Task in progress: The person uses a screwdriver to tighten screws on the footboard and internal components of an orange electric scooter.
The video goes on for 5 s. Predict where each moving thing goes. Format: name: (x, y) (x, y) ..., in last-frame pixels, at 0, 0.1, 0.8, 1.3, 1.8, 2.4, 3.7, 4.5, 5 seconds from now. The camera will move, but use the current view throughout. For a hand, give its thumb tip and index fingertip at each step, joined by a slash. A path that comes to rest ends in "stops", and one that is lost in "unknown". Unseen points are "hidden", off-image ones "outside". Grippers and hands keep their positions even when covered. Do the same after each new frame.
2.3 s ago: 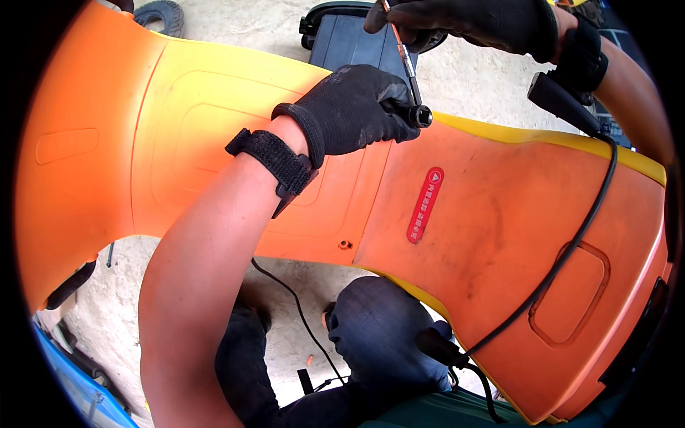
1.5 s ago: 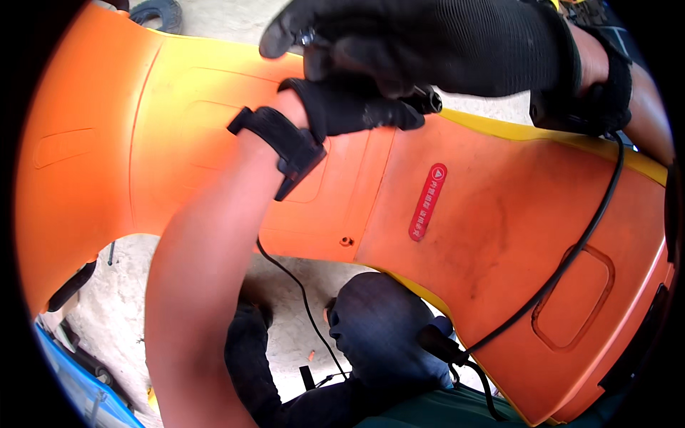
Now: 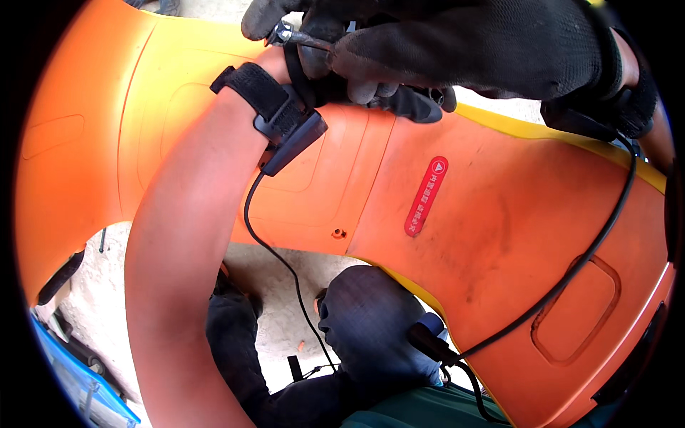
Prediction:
silver metal screwdriver shaft: (324, 45) (322, 49) (379, 7) outside (436, 11) (467, 61) (465, 93) (445, 55) (428, 36)
black socket wrench: (439, 98) (441, 102) (427, 91) (418, 85) (406, 84) (406, 82) (408, 83) (409, 85) (433, 110)
left hand: (423, 58)/(416, 53) (431, 73)/(424, 64) (432, 103)/(429, 86) (421, 111)/(417, 97) (407, 109)/(406, 96) (414, 107)/(413, 93) (410, 104)/(404, 93) (415, 101)/(401, 91) (428, 115)/(413, 108)
right hand: (312, 50)/(248, 62) (316, 60)/(256, 62) (377, 1)/(340, 13) outside outside (483, 50)/(479, 53) (496, 107)/(490, 108) (455, 48)/(460, 43) (438, 23)/(424, 3)

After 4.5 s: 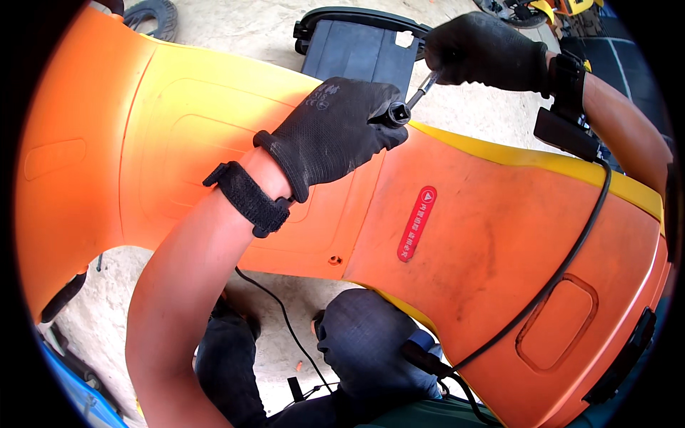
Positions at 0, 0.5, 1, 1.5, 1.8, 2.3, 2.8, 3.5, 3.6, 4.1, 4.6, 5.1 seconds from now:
silver metal screwdriver shaft: (430, 80) (413, 66) (401, 64) (314, 99) (394, 44) (423, 34) (445, 74) (459, 98) (461, 100) (462, 106) (460, 111) (460, 112)
black socket wrench: (395, 113) (419, 137) (414, 143) (415, 110) (415, 90) (411, 77) (404, 88) (400, 96) (402, 97) (395, 99) (396, 101) (392, 95)
left hand: (401, 130)/(388, 119) (415, 142)/(399, 136) (414, 160)/(416, 138) (416, 130)/(415, 124) (409, 117)/(408, 102) (404, 110)/(414, 95) (369, 103)/(391, 97) (372, 109)/(401, 101) (375, 110)/(403, 102) (373, 112)/(411, 107) (395, 126)/(411, 109) (395, 118)/(412, 107)
right hand: (440, 73)/(444, 67) (422, 51)/(408, 33) (420, 44)/(387, 35) (369, 155)/(348, 141) (385, 43)/(357, 27) (440, 34)/(430, 30) (456, 79)/(460, 75) (464, 109)/(472, 102) (466, 111)/(474, 103) (465, 116)/(474, 109) (467, 124)/(478, 116) (467, 126)/(478, 116)

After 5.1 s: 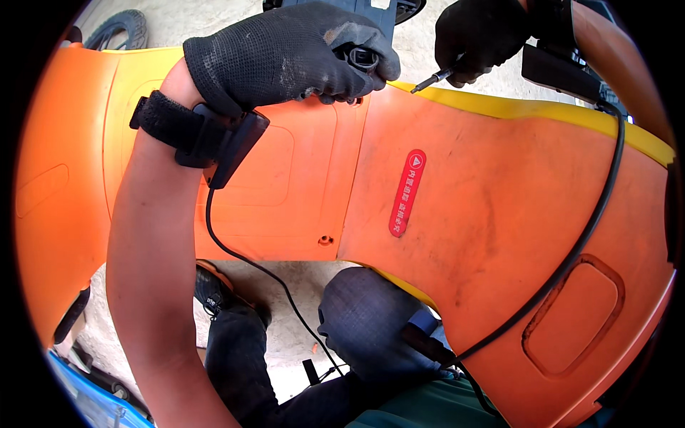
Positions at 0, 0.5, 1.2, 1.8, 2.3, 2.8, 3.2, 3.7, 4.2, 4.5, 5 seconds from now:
silver metal screwdriver shaft: (448, 71) (448, 73) (433, 70) (391, 21) (386, 14) (374, 19) (356, 22) (374, 14) (299, 130) (326, 93) (364, 50)
black socket wrench: (361, 58) (376, 67) (364, 75) (370, 76) (375, 76) (382, 80) (373, 83) (388, 87) (395, 80) (399, 75) (347, 36)
left hand: (366, 81)/(388, 68) (364, 83)/(400, 61) (369, 100)/(368, 76) (375, 103)/(363, 85) (376, 99)/(357, 88) (381, 104)/(361, 88) (372, 108)/(359, 84) (390, 109)/(388, 88) (381, 82)/(380, 84) (383, 73)/(386, 81) (352, 75)/(370, 55)
right hand: (458, 85)/(470, 74) (457, 85)/(469, 76) (450, 83)/(461, 81) (414, 16)/(413, 15) (400, 6)/(391, 4) outside outside outside outside outside unknown

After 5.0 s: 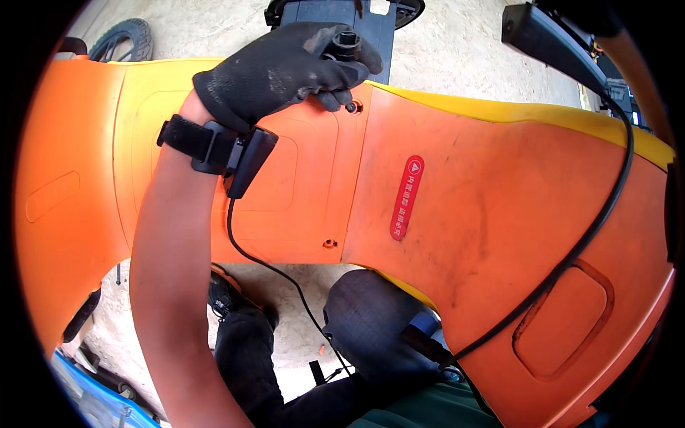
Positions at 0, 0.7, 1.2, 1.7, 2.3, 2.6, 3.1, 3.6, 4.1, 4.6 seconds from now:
silver metal screwdriver shaft: (359, 60) (396, 21) (395, 24) (392, 29) hidden hidden hidden hidden hidden (375, 18)
black socket wrench: (345, 45) (364, 69) (374, 74) (369, 74) (364, 73) (354, 66) (377, 75) (372, 82) (365, 83) (366, 85)
left hand: (350, 83)/(368, 63) (359, 99)/(375, 78) (356, 103)/(376, 92) (359, 102)/(375, 77) (374, 100)/(378, 82) (353, 100)/(361, 78) (382, 106)/(391, 85) (355, 104)/(381, 86) (346, 107)/(359, 81) (359, 111)/(375, 87)

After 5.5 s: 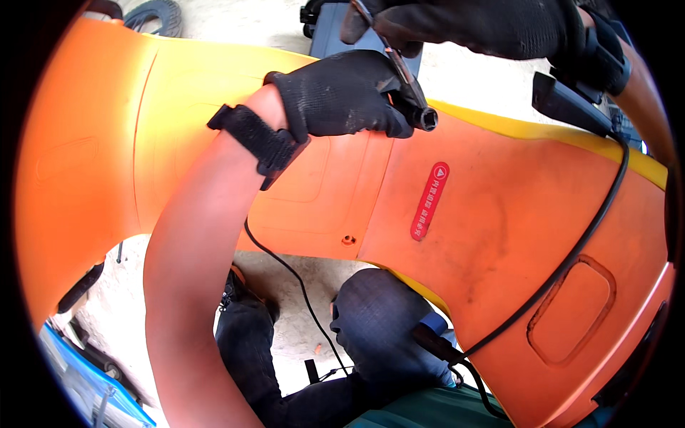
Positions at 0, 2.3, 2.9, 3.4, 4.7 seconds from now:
silver metal screwdriver shaft: (389, 48) (435, 421) (324, 236) (356, 202) (394, 155)
black socket wrench: (420, 116) (422, 89) (407, 84) (403, 69) (408, 76)
left hand: (404, 130)/(406, 113) (408, 109)/(421, 101) (395, 104)/(412, 104) (402, 98)/(410, 89) (396, 97)/(406, 94)
right hand: (383, 16)/outside outside (312, 298)/(301, 270) (333, 226)/(315, 225) (382, 179)/(361, 166)

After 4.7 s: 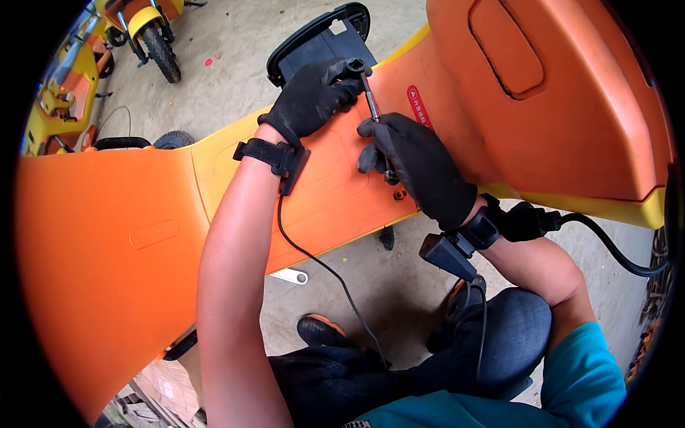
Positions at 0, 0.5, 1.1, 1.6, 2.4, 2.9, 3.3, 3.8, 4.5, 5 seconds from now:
silver metal screwdriver shaft: (376, 118) (373, 138) (359, 70) (345, 43) (323, 50) (296, 58) (305, 54) (312, 51) (303, 59) (303, 66)
left hand: (356, 85)/(365, 80) (358, 83)/(365, 75) (353, 78)/(359, 78) (347, 82)/(356, 80) (312, 58)/(325, 46) (284, 55)/(286, 45) (289, 50)/(298, 47) (296, 46)/(311, 42) (292, 59)/(307, 51) (291, 67)/(306, 59)
right hand: (378, 137)/(363, 141) (366, 152)/(352, 161) (376, 54)/(360, 51) (334, 49)/(327, 36) (334, 72)/(324, 56) (346, 69)/(349, 50) (357, 72)/(358, 56) (357, 66)/(357, 47) (357, 71)/(360, 55) (359, 64)/(360, 53)

